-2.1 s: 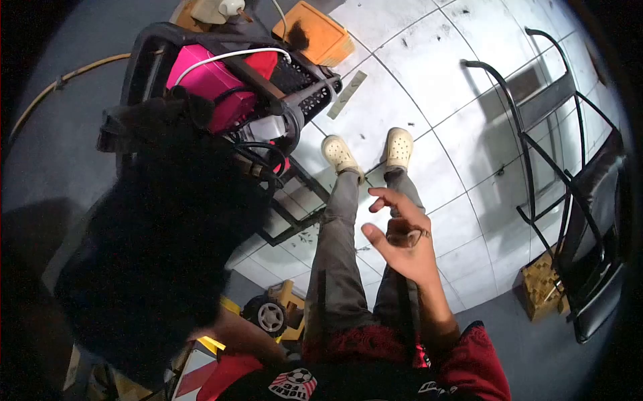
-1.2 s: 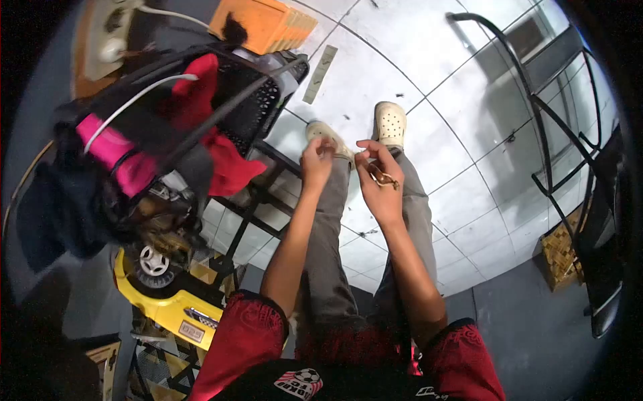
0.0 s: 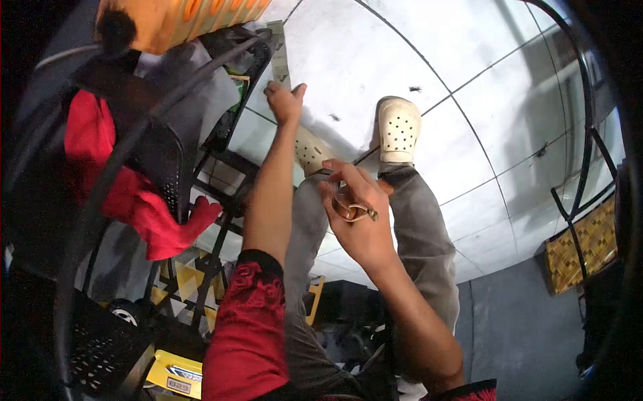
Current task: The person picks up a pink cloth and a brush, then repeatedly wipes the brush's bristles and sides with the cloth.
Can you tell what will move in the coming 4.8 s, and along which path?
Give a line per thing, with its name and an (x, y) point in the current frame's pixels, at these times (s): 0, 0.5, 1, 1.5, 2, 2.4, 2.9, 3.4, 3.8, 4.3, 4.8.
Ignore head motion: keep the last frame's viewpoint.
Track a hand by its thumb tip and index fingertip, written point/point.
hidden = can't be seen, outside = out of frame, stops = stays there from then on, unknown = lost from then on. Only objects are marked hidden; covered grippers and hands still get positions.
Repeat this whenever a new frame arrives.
long wooden brush: (357, 200) (351, 196) (341, 214) (336, 214) (332, 236) (334, 279) (270, 385) outside outside hidden hidden
large pink-red towel: (126, 190) (126, 190) (126, 190) (126, 190) (126, 190) (116, 178) (198, 349) outside (64, 362) stops
left hand: (303, 86)/(274, 85) (296, 95)/(286, 92) (218, 139)/(218, 135) (235, 131)/(222, 131) (164, 214)/(144, 207) (137, 222)/(126, 214) outside/(188, 392) unknown
right hand: (329, 194)/(331, 167) (322, 199)/(331, 183) (316, 215)/(326, 205) (311, 217)/(320, 206) (309, 240)/(312, 229) (310, 283)/(311, 267) (251, 395)/(226, 363) outside (161, 237)/(165, 178) unknown

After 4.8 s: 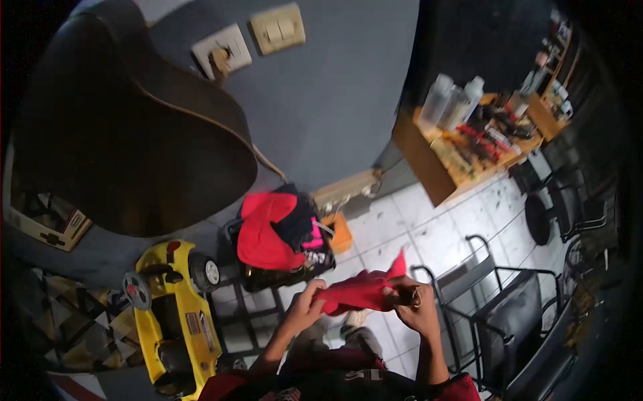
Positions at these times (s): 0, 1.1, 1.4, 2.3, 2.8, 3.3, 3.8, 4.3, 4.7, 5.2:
long wooden brush: (404, 296) outside outside outside outside (244, 394) (283, 332) (307, 329) (351, 347) (347, 384)
pink-red cloth: (362, 291) outside outside outside outside (177, 351) (227, 332) (228, 281) (265, 341) (290, 360)
left hand: (323, 297)/(323, 286) outside outside outside outside (149, 320)/(144, 305) (198, 333)/(207, 326) (216, 329)/(217, 323) (229, 345)/(235, 336) (312, 373)/(316, 367)
right hand: (389, 293)/(392, 280) outside/(258, 389) outside/(250, 388) outside/(238, 390) outside/(229, 387) (240, 373)/(190, 332) (285, 339)/(279, 327) (308, 334)/(307, 324) (347, 344)/(348, 336) (339, 386)/(336, 357)

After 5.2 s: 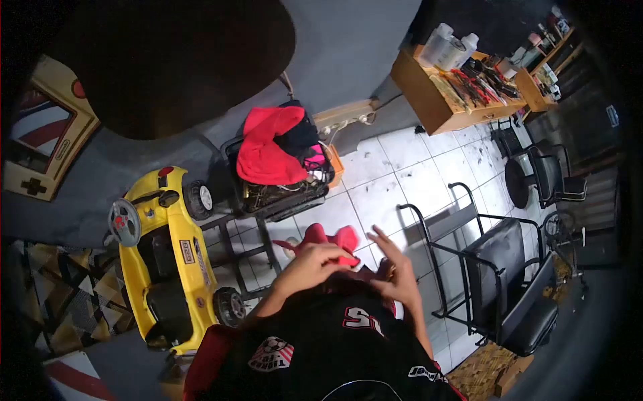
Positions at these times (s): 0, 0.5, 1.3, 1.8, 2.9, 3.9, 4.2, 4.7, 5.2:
long wooden brush: (384, 273) (450, 293) outside outside outside (369, 375) (388, 349) (420, 311) (446, 290)
pink-red cloth: (327, 243) (393, 300) hidden outside outside (344, 372) (350, 359) (365, 337) (447, 315)
left hand: (346, 264)/(349, 256) (359, 302)/(358, 290) outside outside outside (333, 380)/(331, 365) (347, 361)/(340, 358) (368, 337)/(371, 333) (442, 316)/(437, 308)
right hand: (374, 280)/(372, 238) (435, 300)/(433, 270) unknown

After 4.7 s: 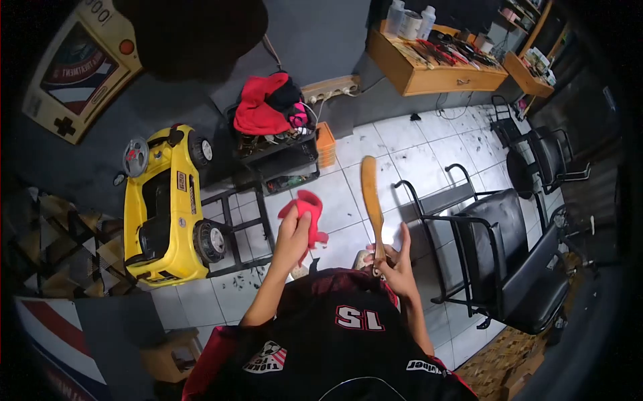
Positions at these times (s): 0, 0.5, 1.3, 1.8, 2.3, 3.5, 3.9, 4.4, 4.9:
long wooden brush: (373, 206) (403, 188) (417, 212) (372, 232) (414, 184) hidden (384, 207) (362, 253) (375, 196)
pink-red cloth: (306, 216) (396, 194) (435, 205) (443, 197) (398, 219) (347, 229) (339, 235) (329, 234) (351, 244)
left hand: (308, 212)/(314, 214) (383, 184)/(380, 180) (417, 187)/(415, 183) (426, 173)/(414, 158) (388, 187)/(381, 184) (340, 211)/(355, 214) (349, 222)/(336, 190) (315, 218)/(308, 207) (361, 229)/(363, 215)
right hand: (384, 252)/(378, 244) (416, 223)/(410, 240) (424, 236)/(418, 242) (387, 246)/(388, 247) (412, 220)/(398, 226) (369, 261)/(369, 261) (391, 239)/(384, 244) (377, 264)/(378, 262) (380, 237)/(372, 259)

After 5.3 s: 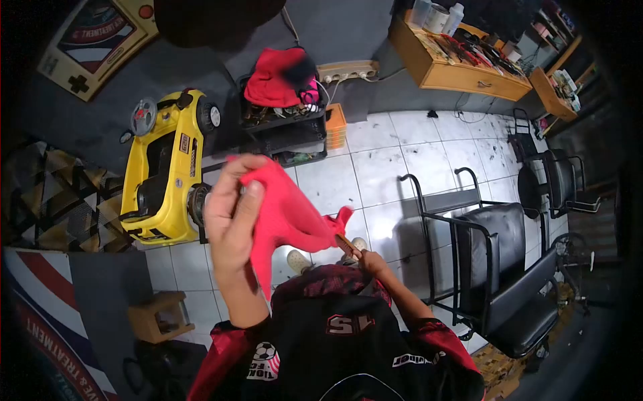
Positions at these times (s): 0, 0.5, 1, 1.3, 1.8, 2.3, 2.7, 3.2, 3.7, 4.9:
long wooden brush: (346, 245) (355, 191) (346, 237) (356, 193) (341, 232) (343, 235) (345, 237) (349, 222) (355, 202) (327, 227)
pink-red cloth: (284, 213) (328, 205) (292, 215) (310, 208) (287, 212) (349, 207) (307, 218) (339, 204) (309, 218) (327, 204)
left hand: (259, 184)/(260, 161) (332, 207)/(340, 194) (255, 187)/(255, 173) (300, 188)/(310, 176) (261, 177)/(256, 147) (349, 196)/(340, 163) (288, 184)/(280, 152) (324, 181)/(324, 157) (279, 190)/(275, 163) (314, 174)/(293, 122)
right hand: (355, 250)/(360, 255) (354, 232)/(343, 245) (356, 247)/(362, 256) (356, 231)/(347, 238) (353, 250)/(359, 254) (348, 236)/(338, 236) (356, 250)/(360, 254) (333, 238)/(332, 236) (364, 231)/(363, 239) (336, 237)/(336, 238)

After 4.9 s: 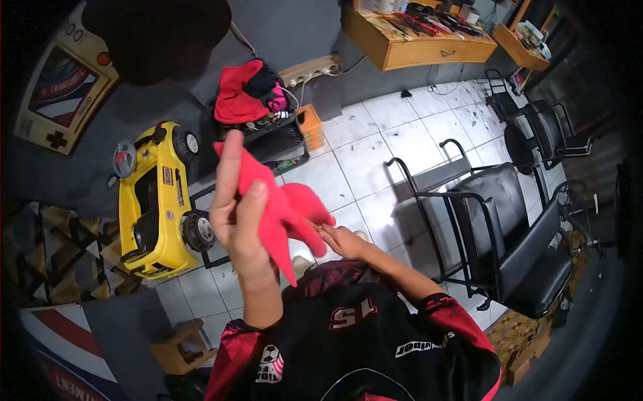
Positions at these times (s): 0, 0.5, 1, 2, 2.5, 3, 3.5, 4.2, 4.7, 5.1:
long wooden brush: (313, 228) (318, 183) (324, 200) (331, 221) (329, 230) (326, 190) (347, 242) (317, 242) (244, 212) (296, 254)
pink-red cloth: (281, 209) (275, 204) (255, 236) (260, 222) (265, 225) (277, 217) (200, 254) (176, 274) (191, 259) (149, 289)
left hand: (261, 184)/(235, 140) (270, 200)/(227, 164) (239, 218)/(179, 163) (261, 225)/(202, 176) (275, 243)/(216, 160) (281, 226)/(236, 168) (182, 265)/(131, 197) (169, 290)/(140, 213) (203, 269)/(162, 215) (146, 292)/(118, 241)
right hand: (324, 236)/(326, 237) (338, 218)/(333, 232) (351, 250)/(350, 248) (349, 234)/(356, 240) (334, 235)/(341, 235) (339, 225)/(332, 237) (359, 250)/(358, 247) (325, 250)/(332, 247) (262, 251)/(258, 267) (304, 261)/(313, 259)

